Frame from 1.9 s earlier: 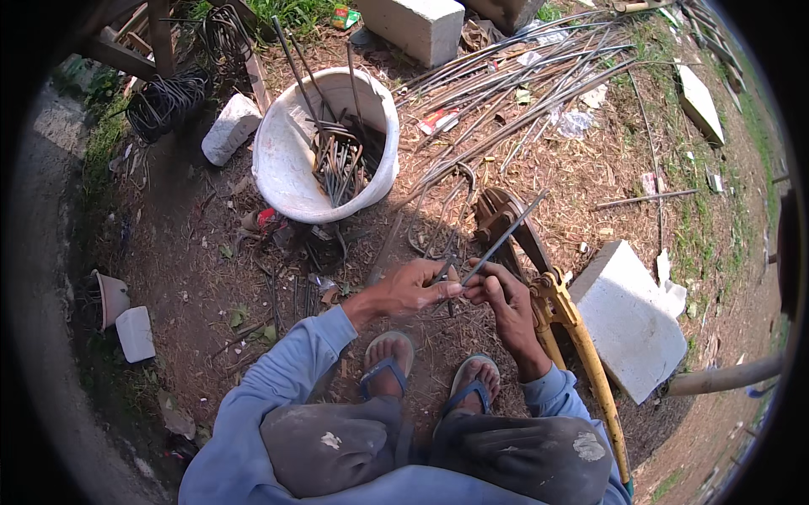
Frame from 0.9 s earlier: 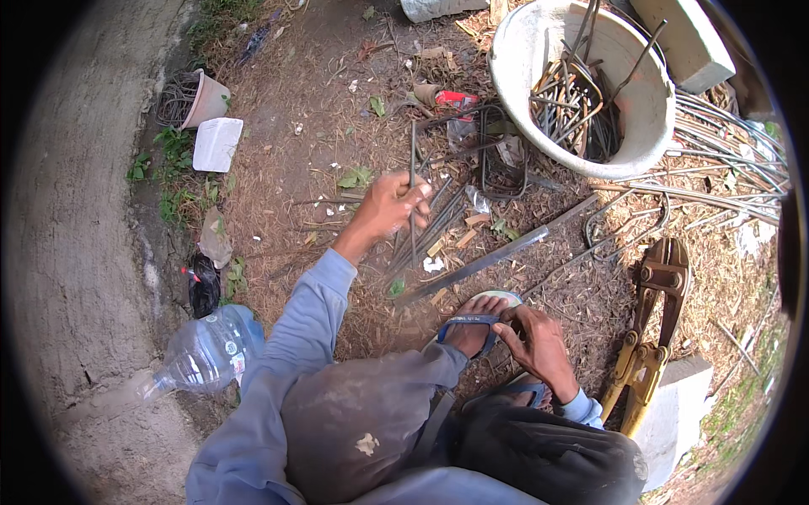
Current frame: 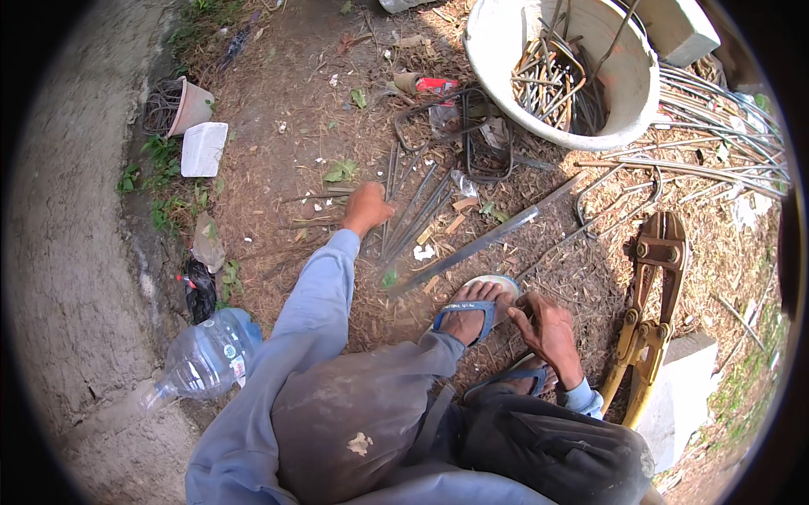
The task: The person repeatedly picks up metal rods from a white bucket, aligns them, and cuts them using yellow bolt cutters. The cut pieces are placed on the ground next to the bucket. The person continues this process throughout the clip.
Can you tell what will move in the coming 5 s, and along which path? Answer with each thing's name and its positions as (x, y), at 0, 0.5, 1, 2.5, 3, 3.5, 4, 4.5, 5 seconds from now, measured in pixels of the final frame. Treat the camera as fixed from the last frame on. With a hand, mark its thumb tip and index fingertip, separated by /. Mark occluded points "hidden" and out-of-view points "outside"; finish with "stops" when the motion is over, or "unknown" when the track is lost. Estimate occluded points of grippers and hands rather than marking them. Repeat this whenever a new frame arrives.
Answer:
bent rectangular rebar loop: (488, 136) (488, 136) (488, 136) (488, 136) (488, 136) (489, 148) (461, 132) (365, 62) hidden
left hand: (395, 208)/(379, 205) (409, 209)/(400, 206) (420, 223)/(400, 207) (421, 228)/(401, 211) (426, 225)/(412, 212) (497, 179)/(485, 130) (470, 140)/(468, 130) (367, 43)/(368, 50) outside
right hand: (515, 313)/(526, 306) (524, 306)/(537, 300) (522, 306)/(534, 299) (525, 306)/(537, 302) (526, 307)/(540, 304) (529, 305)/(537, 299) (529, 297)/(539, 294) (531, 298)/(538, 294) (537, 297)/(546, 295)

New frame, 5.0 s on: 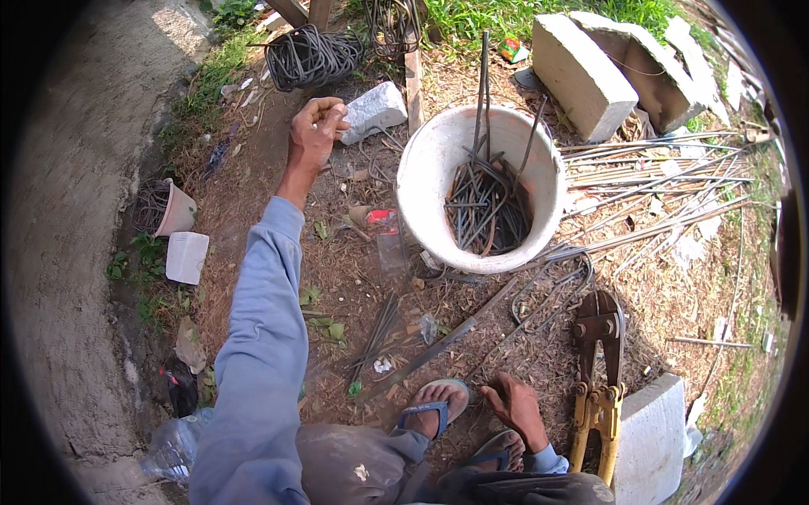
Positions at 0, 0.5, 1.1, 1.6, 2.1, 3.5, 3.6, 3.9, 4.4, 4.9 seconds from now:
dark straight steel rod: (480, 96) (480, 96) (480, 96) (490, 99) (443, 89) (500, 136) (497, 136) (481, 139) (452, 132) (465, 153)
left hand: (342, 107)/(343, 106) (470, 220)/(454, 216) (454, 226)/(454, 219) (483, 142)/(472, 136) (451, 98)/(445, 106) (515, 206)/(518, 209) (517, 202)/(519, 205) (487, 123)/(487, 143) (466, 100)/(452, 113) (472, 128)/(454, 136)

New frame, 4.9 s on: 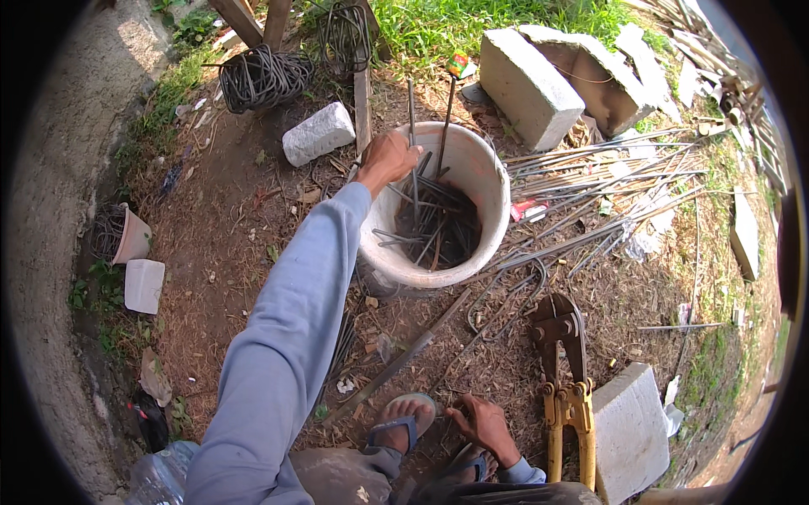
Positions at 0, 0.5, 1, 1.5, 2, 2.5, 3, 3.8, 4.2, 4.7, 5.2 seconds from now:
dark straight steel rod: (415, 170) (421, 145) (436, 145) (487, 262) (478, 281) (401, 178) hidden hidden hidden hidden hidden
rusty brown steel rod: (446, 126) (445, 130) (463, 194) (497, 300) (490, 310) (494, 316) (467, 348) (414, 349) (419, 365) (420, 381) (425, 383)
short gray steel rod: hidden hidden hidden hidden hidden hidden (332, 367) (408, 361) (418, 368) (417, 384) (422, 385)
left hand: (422, 146)/(404, 154) (457, 99)/(447, 107) (429, 83)/(411, 42) (497, 226)/(488, 169) (486, 239)/(487, 213) (377, 154)/(365, 134) (343, 377)/(331, 370) (413, 370)/(412, 364) (425, 384)/(425, 374) (414, 363)/(419, 358) (417, 365)/(422, 362)
right hand: (451, 414)/(461, 405) (449, 419)/(459, 409) (465, 401)/(469, 394) (490, 371)/(486, 346) (486, 371)/(477, 362) (494, 372)/(483, 370) (476, 392)/(466, 395) (438, 405)/(428, 403) (433, 407)/(425, 405) stops

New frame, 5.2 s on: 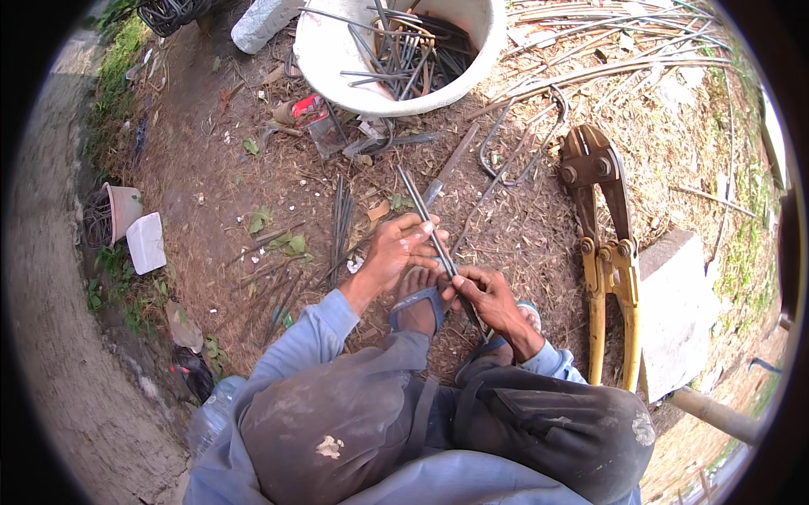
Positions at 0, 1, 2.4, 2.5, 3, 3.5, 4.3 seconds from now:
rusty brown steel rod: (441, 246) (454, 254) (446, 249) (444, 250) (427, 231) (420, 222) (419, 224)
short gray steel rod: (439, 249) (443, 251) (442, 251) (440, 251) (423, 232) (417, 224) (415, 225)
left hand: (428, 224)/(435, 221) (439, 250)/(454, 248) (441, 246)/(450, 245) (439, 242)/(448, 242) (422, 225)/(431, 222) (416, 220)/(425, 217) (415, 222)/(423, 216)
right hand: (455, 279)/(444, 280) (460, 285)/(448, 282) (461, 283)/(449, 284) (461, 283)/(449, 286) (475, 289)/(454, 286) stops

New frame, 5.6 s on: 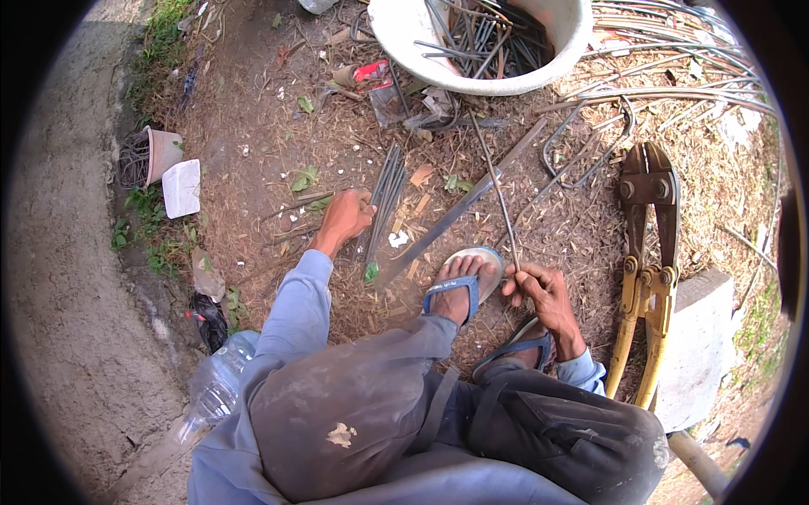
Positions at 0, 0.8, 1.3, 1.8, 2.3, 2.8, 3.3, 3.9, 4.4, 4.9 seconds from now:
bundle of cut steel rods: (384, 202) (390, 202) (371, 198) (299, 174) (338, 159) (348, 148) (456, 208) (487, 206) (484, 203) (465, 189)
rusty brown steel rod: (498, 193) (501, 196) (500, 196) (499, 195) (500, 197) (498, 195) (481, 192) (485, 198) (491, 186) (514, 190)
left hand: (377, 210)/(365, 211) (398, 217)/(378, 198) (378, 194)/(375, 192) (307, 141)/(319, 172) (340, 128)/(354, 156) (349, 118)/(364, 148) (445, 168)/(449, 197) (470, 159)/(469, 189) (484, 167)/(487, 189) (468, 171)/(469, 175)
right hand: (521, 274)/(509, 274) (518, 276)/(506, 275) (520, 276)/(507, 273) (520, 277)/(508, 275) (521, 279)/(508, 278) (517, 279)/(506, 276) (504, 270)/(492, 268) (509, 274)/(502, 267) (519, 272)/(513, 265) (558, 272)/(555, 260)

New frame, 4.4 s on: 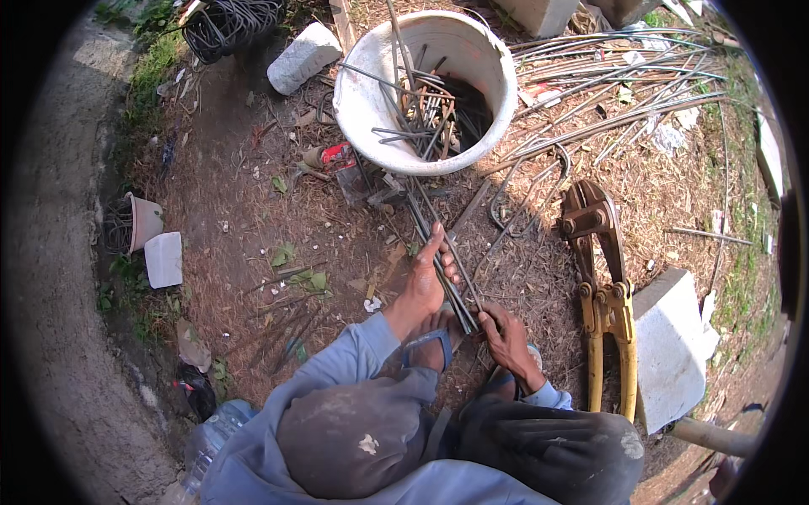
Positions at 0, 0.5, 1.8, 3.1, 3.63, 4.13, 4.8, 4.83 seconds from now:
bundle of cut steel rods: (439, 263) (422, 253) (450, 266) (382, 233) stops
rusty brown steel rod: (447, 245) (469, 245) (448, 272) (449, 259) (440, 270) (444, 271) (458, 261) (460, 260)
short gray steel rod: hidden hidden hidden (445, 265) (435, 272) (439, 271) (409, 257) (401, 255)
left hand: (438, 230)/(443, 249) (425, 235)/(427, 239) (432, 252)/(445, 252) (441, 246)/(450, 244) (413, 226)/(422, 224) (419, 233)/(427, 231) (389, 221)/(399, 221) (380, 217)/(390, 217)
right hand: (483, 316)/(477, 311) (519, 309)/(515, 300) (477, 325)/(479, 325) (480, 327)/(471, 335) (477, 337)/(470, 332) (479, 319)/(475, 325) (495, 314)/(491, 315) (497, 313)/(493, 315)

